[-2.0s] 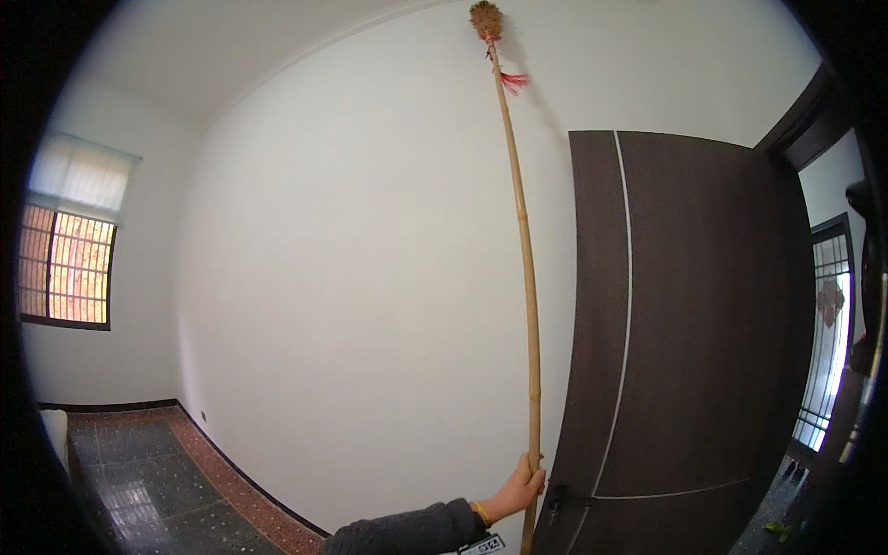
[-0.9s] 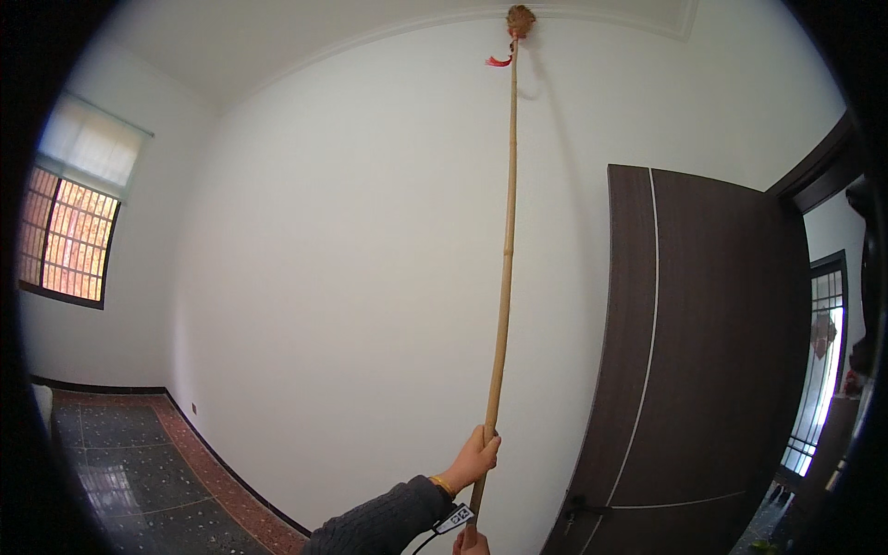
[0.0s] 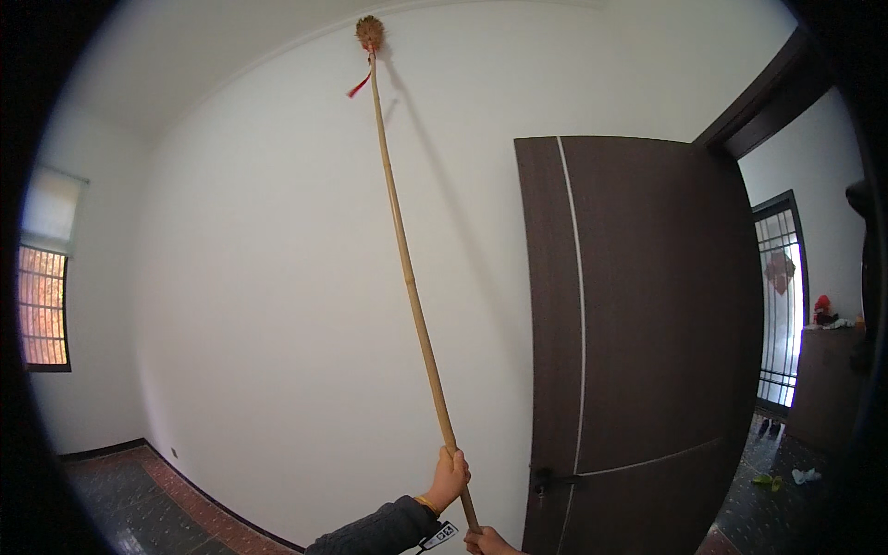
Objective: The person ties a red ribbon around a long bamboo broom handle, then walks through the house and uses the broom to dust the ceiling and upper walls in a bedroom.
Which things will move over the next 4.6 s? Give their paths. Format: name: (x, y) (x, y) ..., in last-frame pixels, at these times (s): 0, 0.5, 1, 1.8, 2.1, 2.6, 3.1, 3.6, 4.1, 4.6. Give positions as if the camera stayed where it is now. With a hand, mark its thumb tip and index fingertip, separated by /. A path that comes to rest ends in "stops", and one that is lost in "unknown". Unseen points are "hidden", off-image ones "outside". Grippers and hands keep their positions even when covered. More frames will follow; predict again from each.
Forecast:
long bamboo broom with red ribbon: (411, 280) (527, 285) (672, 264) (742, 214) (753, 204) (717, 235) (734, 279) (812, 304) hidden hidden
left hand: (461, 450)/(460, 455) (563, 468)/(560, 471) (678, 450)/(674, 455) (756, 439)/(751, 398) (766, 456)/(765, 414) (731, 490)/(730, 454) outside unknown
right hand: (461, 533)/(468, 541) (541, 542)/(545, 553) (632, 536)/(630, 551) (723, 476)/(726, 488) (745, 478)/(736, 505) (720, 510)/(696, 544) unknown

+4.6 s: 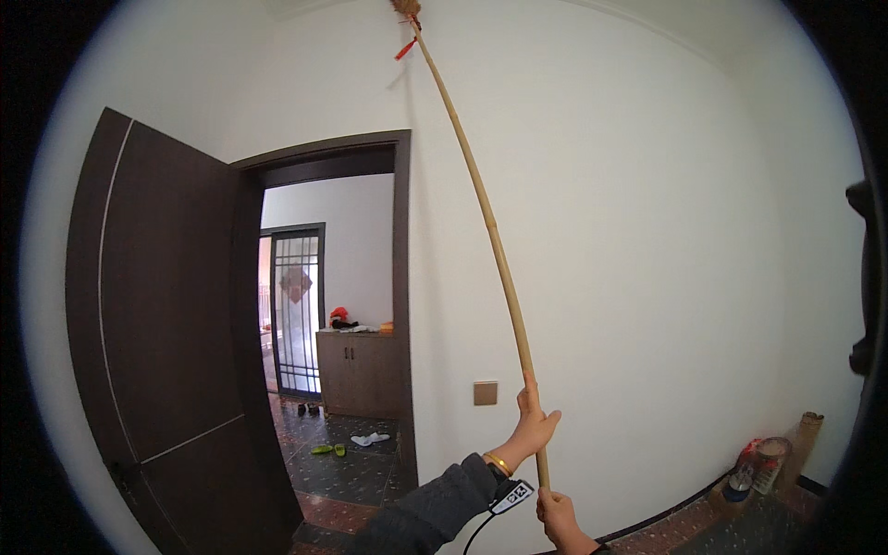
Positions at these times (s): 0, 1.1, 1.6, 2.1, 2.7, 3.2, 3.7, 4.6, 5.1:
long bamboo broom with red ribbon: (493, 229) (657, 225) (674, 213) (622, 215) (562, 235) (635, 227) (723, 248) (743, 277) (730, 344)
left hand: (558, 414)/(522, 374) (661, 380)/(651, 346) (670, 380)/(663, 359) (646, 394)/(644, 381) (618, 400)/(602, 384) (661, 412)/(658, 400) (710, 431)/(709, 429) (712, 453)/(713, 468) (707, 466)/(706, 480)
right hand: (540, 490)/(540, 506) (641, 441)/(633, 461) (649, 422)/(640, 442) (624, 461)/(622, 480) (599, 527)/(600, 535) (603, 552)/outside (699, 462)/(684, 480) (703, 484)/(679, 504) (696, 495)/(671, 507)

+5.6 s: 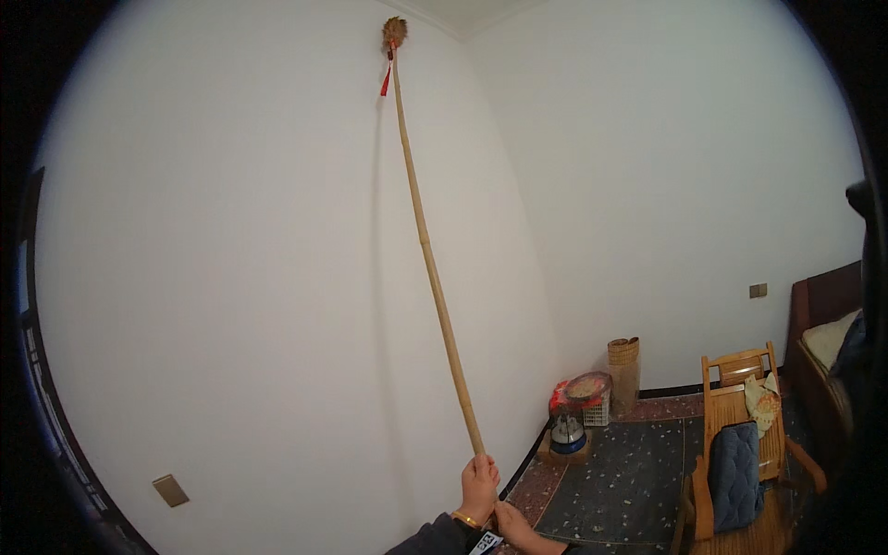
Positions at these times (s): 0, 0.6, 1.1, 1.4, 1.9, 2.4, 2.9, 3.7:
long bamboo broom with red ribbon: (425, 241) (507, 192) (532, 169) (524, 171) (520, 175) (530, 174) (533, 178) (513, 184)
left hand: (483, 455)/(495, 466) (565, 331)/(574, 337) (579, 272)/(572, 265) (577, 275)/(563, 267) (576, 281)/(563, 273) (581, 279)/(567, 270) (586, 283)/(575, 276) (551, 325)/(547, 325)
right hand: (494, 502)/(489, 518) (578, 374)/(576, 389) (584, 293)/(583, 308) (580, 291)/(580, 304) (579, 298)/(579, 310) (583, 295)/(583, 307) (590, 298)/(589, 310) (577, 343)/(581, 351)

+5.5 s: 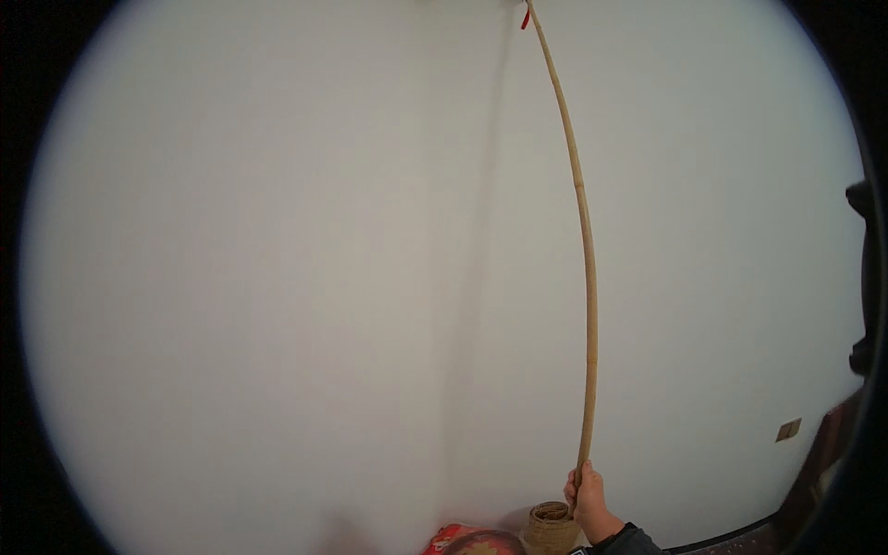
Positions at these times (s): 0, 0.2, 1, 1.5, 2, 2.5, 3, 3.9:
long bamboo broom with red ribbon: (580, 190) (603, 190) (638, 168) (701, 125) (629, 201) (580, 175) (545, 132) (538, 141)
left hand: outside outside (433, 543)/(440, 541) (416, 530)/(423, 529) (359, 518)/(367, 518) (378, 518)/(388, 518) (350, 517)/(362, 521) (425, 549)/(429, 542)
right hand: (590, 460)/(573, 482) (602, 454)/(584, 475) (634, 448)/(612, 467) (707, 375)/(689, 402) (558, 425)/(561, 437) (531, 420)/(533, 430) (532, 400)/(533, 411) (548, 397)/(547, 411)

